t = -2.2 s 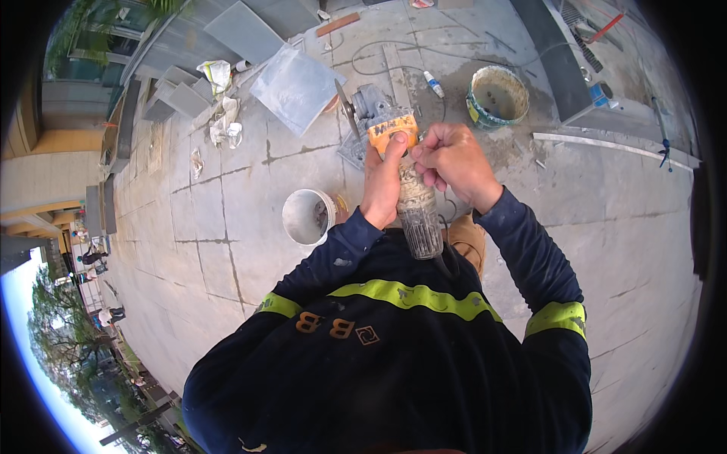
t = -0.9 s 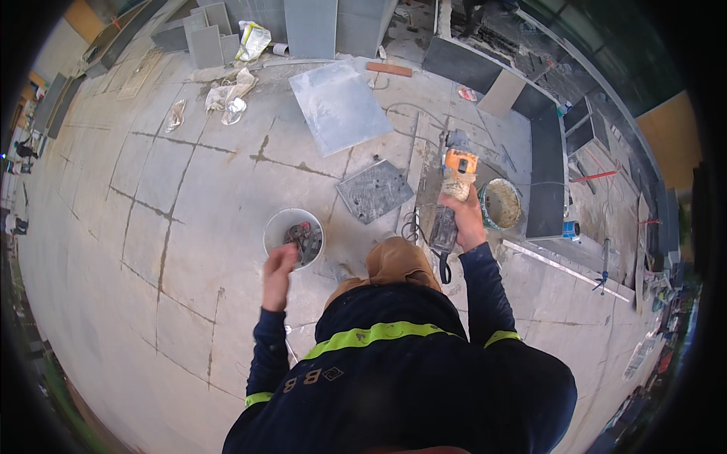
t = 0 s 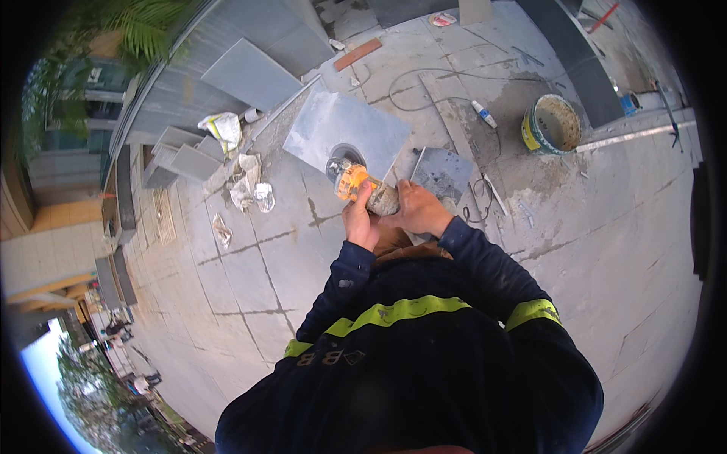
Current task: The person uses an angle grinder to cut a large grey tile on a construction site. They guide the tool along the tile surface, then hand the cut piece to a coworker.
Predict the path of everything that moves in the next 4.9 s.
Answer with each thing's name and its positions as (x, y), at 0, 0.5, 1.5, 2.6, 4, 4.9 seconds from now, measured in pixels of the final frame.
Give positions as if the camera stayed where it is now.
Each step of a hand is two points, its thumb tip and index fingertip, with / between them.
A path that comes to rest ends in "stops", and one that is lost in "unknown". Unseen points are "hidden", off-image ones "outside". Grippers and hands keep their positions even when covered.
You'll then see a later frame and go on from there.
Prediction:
orange angle grinder: (373, 193) (364, 179) (384, 149) (384, 146) (387, 156) (402, 159)
left hand: (364, 183)/(368, 180) (353, 163)/(368, 168) (386, 126)/(388, 133) (383, 123)/(387, 130) (383, 134)/(387, 137) (406, 136)/(404, 135)
right hand: (387, 222)/(399, 186) (351, 196)/(367, 189) (374, 157)/(388, 154) (375, 154)/(389, 152) (376, 168)/(391, 157) (389, 178)/(405, 165)

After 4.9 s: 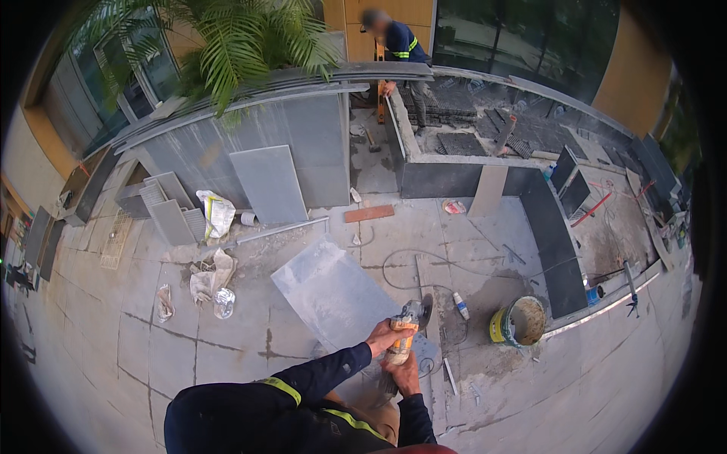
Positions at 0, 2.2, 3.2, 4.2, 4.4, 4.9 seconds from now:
orange angle grinder: (399, 347) (371, 321) (374, 314) stops
left hand: (412, 332)/(406, 325) (382, 310)/(379, 312) (385, 302)/(380, 303) stops
right hand: (382, 361)/(397, 352) (359, 323)/(371, 328) (362, 316)/(375, 321) stops

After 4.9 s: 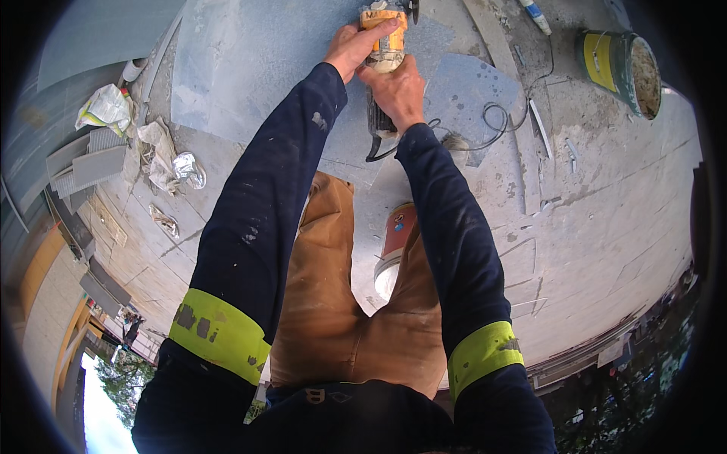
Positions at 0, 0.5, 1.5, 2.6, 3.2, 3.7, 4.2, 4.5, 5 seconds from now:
orange angle grinder: (385, 58) (384, 58) (389, 53) (392, 60) (393, 49) (394, 73) (394, 65) (397, 48) (396, 62)
left hand: (396, 25)/(384, 30) (383, 18)/(368, 21) unknown
right hand: (361, 71)/(393, 67) (360, 70)/(393, 66) (367, 70)/(396, 65) (367, 75)/(398, 70) (373, 68)/(399, 62) (374, 90)/(401, 84) (372, 82)/(397, 76) (375, 67)/(399, 59) (375, 78)/(400, 72)

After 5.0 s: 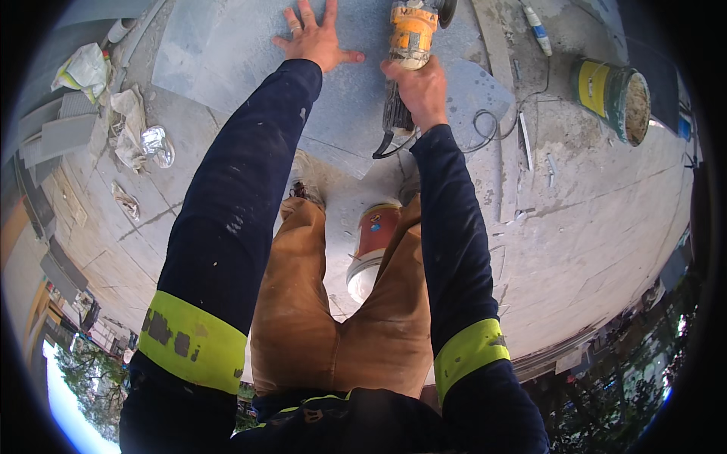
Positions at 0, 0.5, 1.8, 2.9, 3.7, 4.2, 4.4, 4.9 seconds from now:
orange angle grinder: (409, 52) (405, 72) (405, 66) (408, 42) (402, 81) (406, 54) (408, 47) (404, 69)
right hand: (385, 64)/(408, 64) (382, 85)/(407, 83) (382, 79)/(405, 78) (385, 57)/(404, 55) (377, 93)/(401, 91) (383, 67)/(404, 63) (385, 63)/(405, 59) (381, 82)/(403, 79)

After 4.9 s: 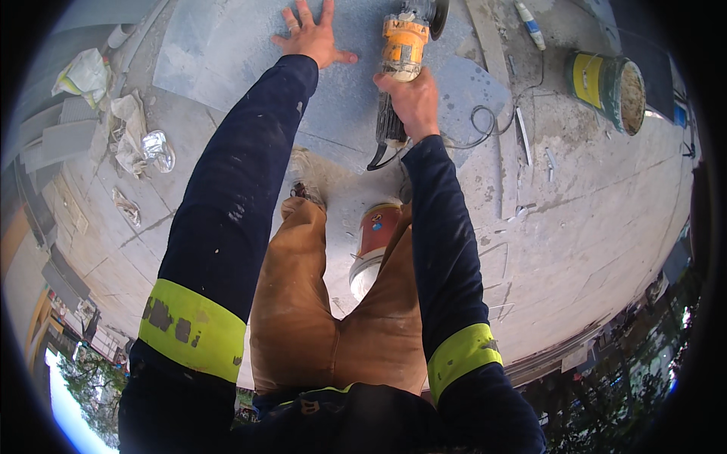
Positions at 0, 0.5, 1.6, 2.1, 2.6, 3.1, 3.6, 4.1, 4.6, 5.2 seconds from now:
orange angle grinder: (401, 65) (395, 92) (399, 65) (398, 69) (397, 73) (397, 80) (397, 85) (397, 78) (404, 45) (403, 57)
right hand: (379, 78)/(400, 76) (373, 106)/(398, 102) (376, 79)/(401, 79) (373, 81)/(399, 82) (374, 86)/(397, 86) (373, 91)/(398, 90) (373, 98)/(397, 96) (374, 92)/(398, 90) (379, 60)/(399, 58) (382, 70)/(401, 65)

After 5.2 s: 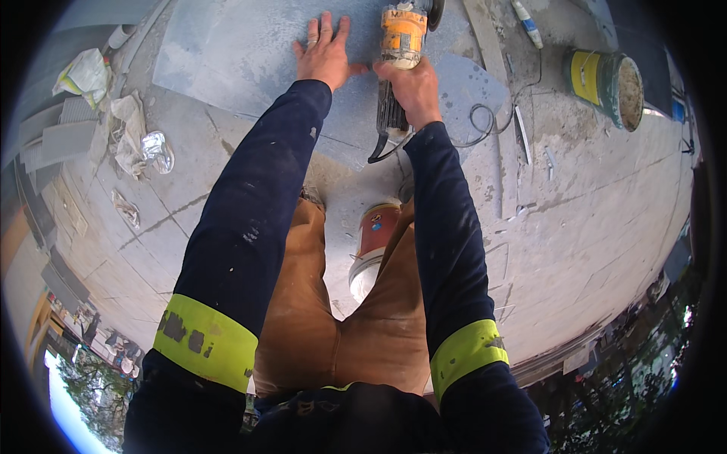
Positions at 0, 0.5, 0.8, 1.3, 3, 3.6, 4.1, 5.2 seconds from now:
orange angle grinder: (400, 54) (395, 82) (396, 87) (393, 104) (394, 92) (398, 74) (397, 84) (392, 111)
right hand: (379, 67)/(398, 63) (374, 96)/(396, 93) (374, 101)/(396, 97) (372, 117)/(395, 113) (372, 108)/(393, 105) (375, 90)/(394, 87) (374, 100)/(394, 97) (370, 126)/(391, 123)

